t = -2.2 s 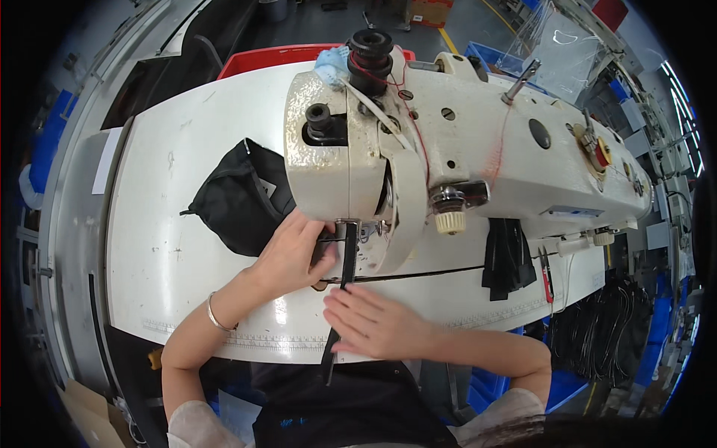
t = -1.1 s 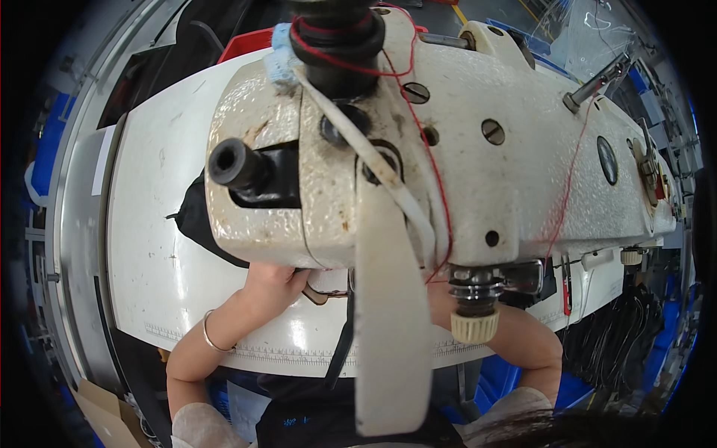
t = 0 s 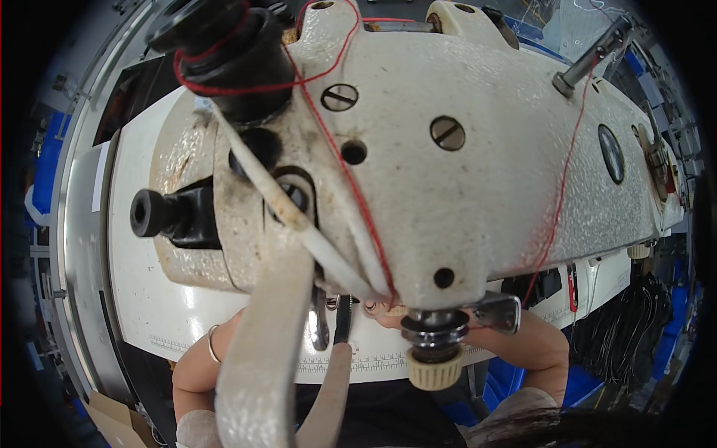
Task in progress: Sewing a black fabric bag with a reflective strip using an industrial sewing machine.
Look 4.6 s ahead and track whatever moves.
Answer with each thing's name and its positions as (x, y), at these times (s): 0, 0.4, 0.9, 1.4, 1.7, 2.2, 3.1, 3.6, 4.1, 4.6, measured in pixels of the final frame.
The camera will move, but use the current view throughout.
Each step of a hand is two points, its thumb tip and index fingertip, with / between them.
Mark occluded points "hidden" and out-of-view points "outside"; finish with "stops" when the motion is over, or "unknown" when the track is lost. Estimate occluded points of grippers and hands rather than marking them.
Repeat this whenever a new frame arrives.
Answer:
black fabric bag with reflective strip: hidden hidden (216, 274) (215, 273) (195, 240) (209, 232) (205, 228) (219, 222) (223, 221) (213, 241)
black zipper tape: (343, 318) (344, 319) (345, 324) (345, 322) (344, 314) (347, 308) (347, 305) (348, 301) (336, 305) (346, 302)
left hand: (315, 286)/(317, 275) (316, 288)/(319, 277) (324, 294)/(334, 274) (326, 295)/(339, 276) (317, 278)/(333, 259) (315, 283)/(333, 262) (318, 278)/(331, 262) (320, 265)/(329, 254) (320, 270)/(332, 253) (313, 285)/(329, 267)
right hand: (381, 295)/(382, 293) (382, 298)/(384, 295) (380, 301)/(367, 284) (375, 303)/(370, 289) (365, 293)/(360, 277) (368, 302)/(353, 277) (371, 301)/(354, 277) (401, 273)/(391, 265) (372, 283)/(369, 279) (377, 296)/(371, 285)

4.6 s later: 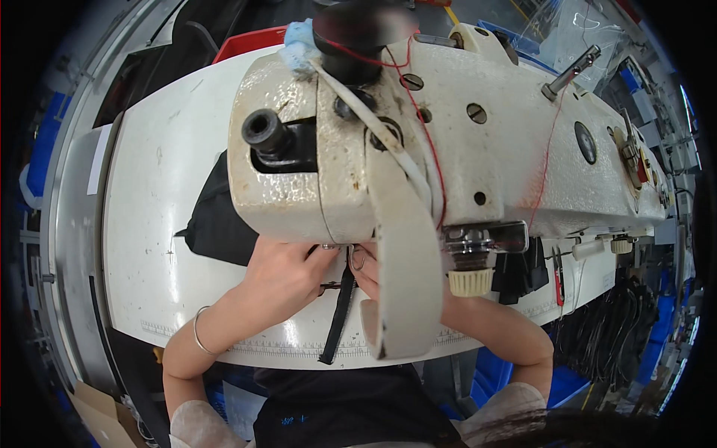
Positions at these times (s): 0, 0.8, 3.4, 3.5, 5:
black fabric bag with reflective strip: (222, 222) (233, 279) (265, 264) (276, 278) (265, 273)
black zipper tape: (346, 289) (351, 313) (356, 271) (355, 273) hidden
left hand: (317, 269)/(334, 252) (327, 293)/(339, 277) (280, 325)/(289, 312) (298, 340)/(305, 328) (330, 281)/(346, 266)
right hand: (376, 284)/(371, 273) (375, 304)/(363, 291) (382, 349)/(369, 338) (381, 350)/(369, 339) (374, 285)/(371, 277)

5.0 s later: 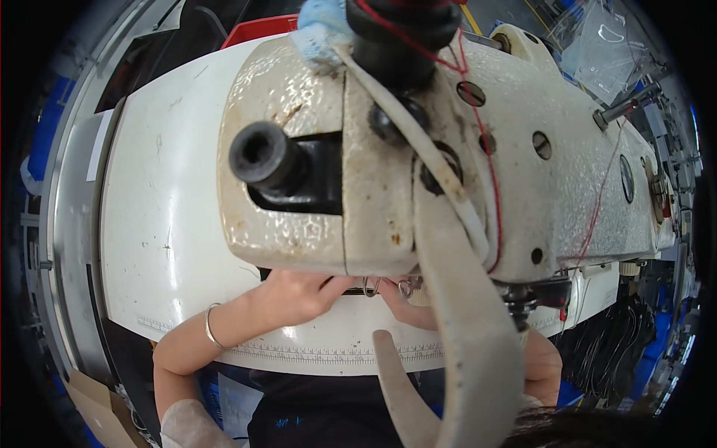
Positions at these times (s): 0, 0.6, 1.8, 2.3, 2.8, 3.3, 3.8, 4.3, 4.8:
black fabric bag with reflective strip: (264, 274) hidden (300, 287) (270, 211) (240, 234) (235, 241) (232, 257) (234, 257) (218, 264)
black zipper tape: hidden hidden (360, 292) (358, 290) (349, 286) (339, 282) (351, 313) (353, 304) (358, 309)
left hand: (333, 285)/(351, 271) (329, 286)/(348, 271) (328, 363)/(345, 356) (225, 171)/(239, 160) (333, 248)/(345, 231) (323, 281)/(336, 262) (325, 292)/(346, 267) (326, 281)/(348, 260) (304, 247)/(315, 237)
right hand: (378, 292)/(376, 282) (387, 285)/(381, 268) (363, 372)/(361, 360) (380, 361)/(373, 359) (364, 273)/(361, 259) (374, 286)/(357, 273) (374, 300)/(354, 276) (376, 299)/(363, 282) (378, 296)/(381, 291)

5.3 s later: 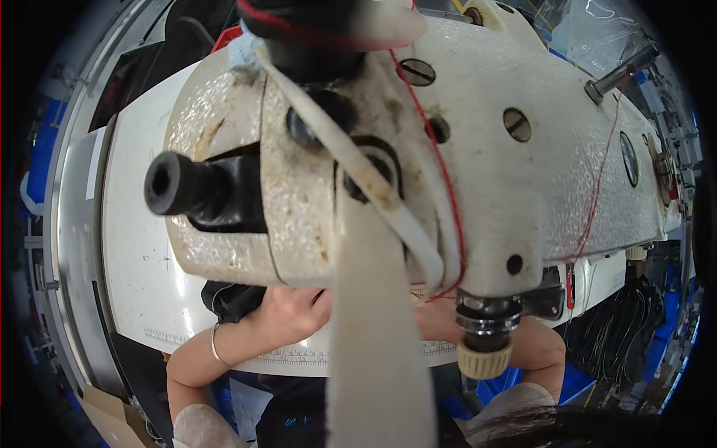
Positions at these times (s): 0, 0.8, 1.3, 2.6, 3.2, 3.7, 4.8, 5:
black fabric bag with reflective strip: (232, 300) (258, 264) (299, 293) (305, 285) (292, 281) hidden hidden hidden
black zipper tape: (357, 303) (356, 292) (358, 294) (365, 283) hidden hidden hidden hidden
left hand: (316, 296)/(331, 280) (327, 301)/(327, 297) (325, 378)/(335, 368) (338, 364)/(352, 348) (335, 329)/(352, 303) (315, 280)/(330, 262) (323, 282)/(346, 265) (323, 283)/(344, 268)
right hand: (378, 304)/(374, 289) (384, 306)/(372, 288) (380, 362)/(365, 351) (390, 364)/(379, 348) (384, 322)/(374, 306) (374, 285)/(378, 280) (388, 284)/(379, 268) (391, 282)/(381, 266)

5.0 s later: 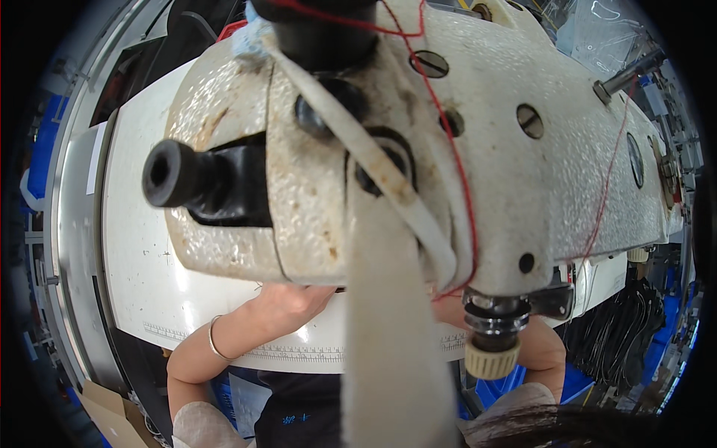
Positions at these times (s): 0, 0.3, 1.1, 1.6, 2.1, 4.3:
black fabric bag with reflective strip: hidden (259, 272) (267, 147) (255, 176) (345, 347) (538, 347)
left hand: (323, 279)/(345, 264) (328, 282)/(347, 268) (330, 241)/(334, 223) (338, 249)/(338, 223) (276, 337)/(261, 326) (325, 341)/(338, 334)
right hand: (392, 279)/(382, 262) (393, 279)/(381, 262) (405, 256)/(395, 244) (373, 274)/(368, 256) (412, 314)/(429, 305) (535, 351)/(540, 344)

